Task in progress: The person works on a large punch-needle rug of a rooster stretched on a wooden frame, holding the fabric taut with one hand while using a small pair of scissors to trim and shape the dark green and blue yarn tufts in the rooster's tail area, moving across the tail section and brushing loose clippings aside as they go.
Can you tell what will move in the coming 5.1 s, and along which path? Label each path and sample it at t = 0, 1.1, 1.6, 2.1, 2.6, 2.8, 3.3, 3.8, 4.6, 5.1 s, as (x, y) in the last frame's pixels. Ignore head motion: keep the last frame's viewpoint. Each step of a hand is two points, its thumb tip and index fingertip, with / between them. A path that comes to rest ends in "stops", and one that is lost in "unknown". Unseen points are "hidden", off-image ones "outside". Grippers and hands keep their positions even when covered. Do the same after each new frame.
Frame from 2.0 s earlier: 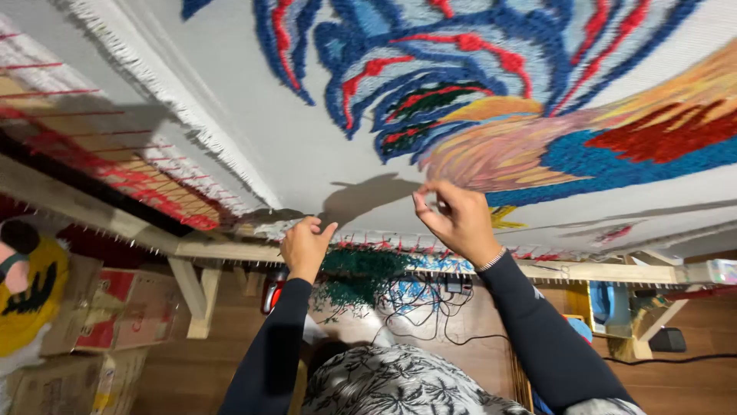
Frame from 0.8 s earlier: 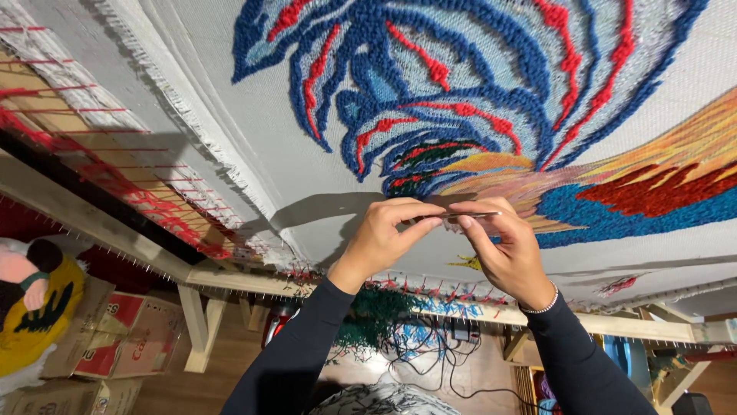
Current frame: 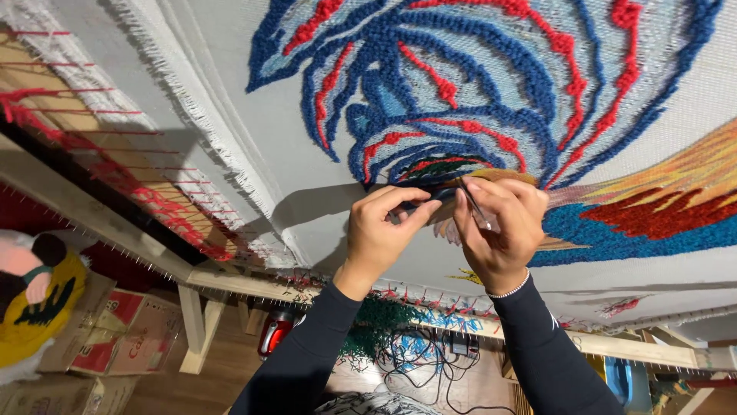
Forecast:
small metal tweezers: (473, 204) (516, 238) (520, 292) (541, 318) (532, 327) (533, 321) (509, 279) (501, 161) (532, 130) (522, 137)
left hand: (433, 204)/(424, 194) (418, 283)/(412, 275) (402, 338)/(402, 329) (411, 347)/(409, 331) (414, 375)/(412, 361) (408, 368)/(406, 355) (383, 322)/(382, 311) (361, 219)/(360, 195) (385, 158)/(384, 123) (381, 164)/(380, 128)
right hand: (459, 192)/(471, 188) (495, 231)/(509, 237) (503, 289)/(519, 285) (516, 323)/(519, 308) (512, 336)/(514, 322) (512, 330)/(516, 314) (488, 292)/(491, 275) (479, 171)/(486, 164) (516, 141)/(526, 137) (507, 146)/(517, 141)

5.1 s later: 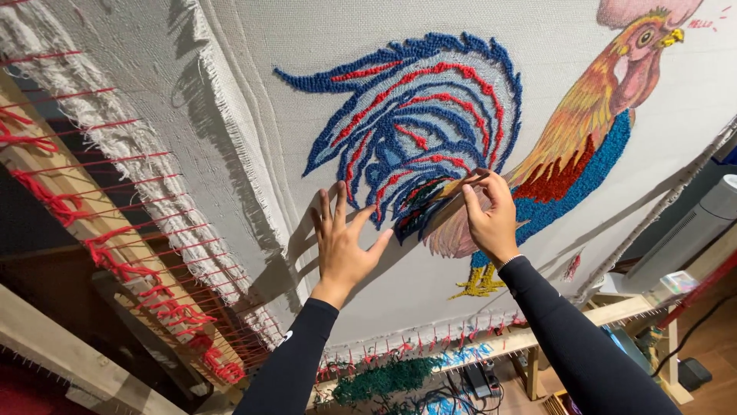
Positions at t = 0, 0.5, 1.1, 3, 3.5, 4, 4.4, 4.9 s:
small metal tweezers: (472, 180) (479, 181) (481, 182) hidden hidden hidden (480, 120) (484, 53)
left hand: (387, 233)/(375, 209) (389, 236)/(374, 210) (393, 241)/(374, 215) (441, 199)/(411, 147) (442, 191)/(419, 143) (413, 167)/(407, 120) (409, 159)/(405, 114) (416, 142)/(412, 90)

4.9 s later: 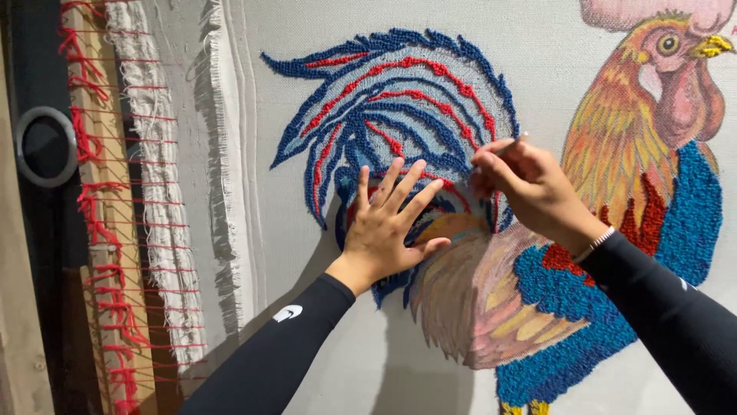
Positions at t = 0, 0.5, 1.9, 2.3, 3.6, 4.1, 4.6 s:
small metal tweezers: (502, 150) (494, 132) hidden hidden hidden hidden hidden
left hand: (448, 242)/(437, 181) (438, 216)/(432, 154) (439, 212)/(416, 153) (438, 219)/(417, 156) unknown
right hand: (490, 160)/(479, 162) (480, 137)/(477, 129) (482, 131)/(472, 139) (471, 135)/(463, 133) unknown

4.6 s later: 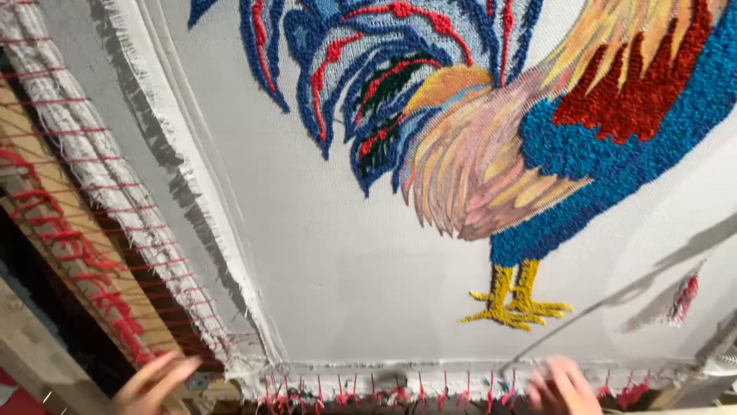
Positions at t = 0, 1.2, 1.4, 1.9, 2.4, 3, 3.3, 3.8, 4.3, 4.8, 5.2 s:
small metal tweezers: hidden (458, 126) (452, 126) (453, 126) (463, 129) (438, 129) (457, 131) (444, 132) (437, 131) (447, 132) (451, 123)
left hand: (215, 385)/(213, 363) (427, 142)/(397, 83) (427, 144)/(396, 84) (428, 147)/(396, 88) stops
right hand: (550, 351)/(542, 345) (438, 127)/(439, 109) (435, 127)/(434, 116) (436, 131)/(434, 115) (440, 133)/(439, 119) (427, 138)/(423, 126) (436, 135)/(437, 121) (426, 140)/(426, 130) (427, 137)/(425, 129) (431, 136)/(430, 120) (434, 126)/(431, 122)

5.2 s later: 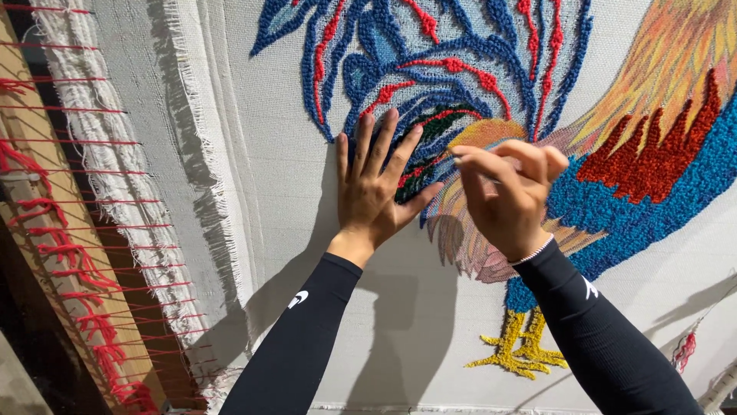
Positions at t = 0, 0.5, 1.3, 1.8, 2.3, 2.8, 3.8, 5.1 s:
small metal tweezers: (474, 160) (458, 167) (479, 157) (450, 173) (458, 175) (465, 171) (479, 174) (459, 169)
left hand: (440, 184)/(417, 129) (440, 183)/(418, 129) (441, 185)/(418, 130) (441, 187)/(418, 130) (444, 193)/(420, 131) (406, 203)/(409, 146) (430, 176)/(430, 152) (418, 177)/(416, 156)
right hand: (457, 162)/(457, 158) (447, 168)/(450, 159) (457, 157)/(460, 152) (439, 172)/(442, 164) (441, 173)/(445, 162) (448, 172)/(452, 160) (457, 171)/(467, 162) (441, 172)/(447, 165)

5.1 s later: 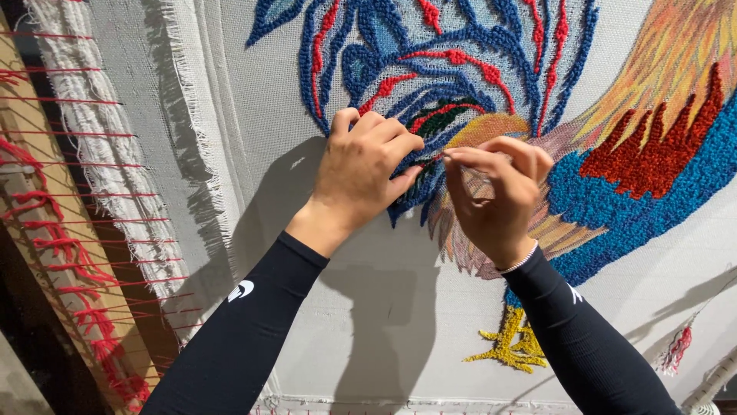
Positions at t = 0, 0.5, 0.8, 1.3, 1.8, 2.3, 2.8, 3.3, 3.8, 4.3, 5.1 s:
left hand: (421, 170)/(419, 148) (420, 175)/(420, 147) (419, 175)/(420, 146) (419, 173)/(419, 146) (418, 175)/(419, 147) (417, 174)/(418, 146) (427, 189)/(427, 149) (425, 205)/(401, 184) (434, 183)/(429, 141) (413, 215)/(400, 198) (412, 193)/(395, 182)

